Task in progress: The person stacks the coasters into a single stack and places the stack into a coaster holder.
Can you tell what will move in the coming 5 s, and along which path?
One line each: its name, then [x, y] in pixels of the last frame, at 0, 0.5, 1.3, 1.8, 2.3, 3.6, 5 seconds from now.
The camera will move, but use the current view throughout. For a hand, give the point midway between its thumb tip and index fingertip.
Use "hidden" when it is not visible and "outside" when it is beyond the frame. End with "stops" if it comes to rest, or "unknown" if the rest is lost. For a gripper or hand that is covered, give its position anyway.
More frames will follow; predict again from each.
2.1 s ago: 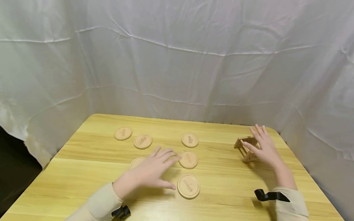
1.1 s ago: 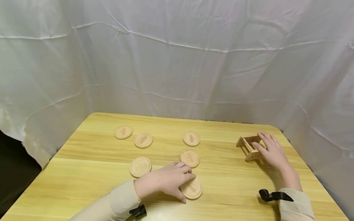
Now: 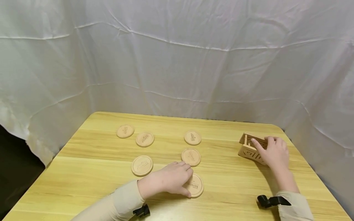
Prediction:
round wooden coaster: [192, 185] [192, 186] [190, 185] [189, 175] [190, 161] [192, 153] [192, 156]
left hand: [192, 187] [192, 188] [189, 185] [190, 172] [191, 161] [192, 153] [192, 155]
right hand: [260, 139] [262, 140] [262, 141] [263, 144] stops

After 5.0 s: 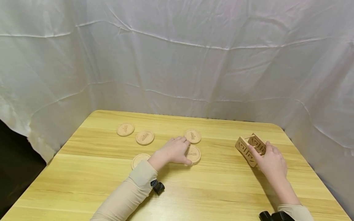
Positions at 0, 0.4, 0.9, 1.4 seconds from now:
left hand: [192, 153] [192, 153] [193, 149] [193, 135]

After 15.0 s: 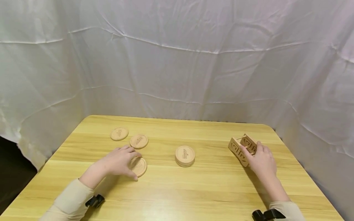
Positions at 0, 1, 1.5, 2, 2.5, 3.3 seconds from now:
round wooden coaster: [137, 167] [137, 167] [140, 164] [144, 161] [152, 157] [166, 152]
left hand: [141, 167] [140, 167] [142, 164] [147, 161] [154, 158] [169, 153]

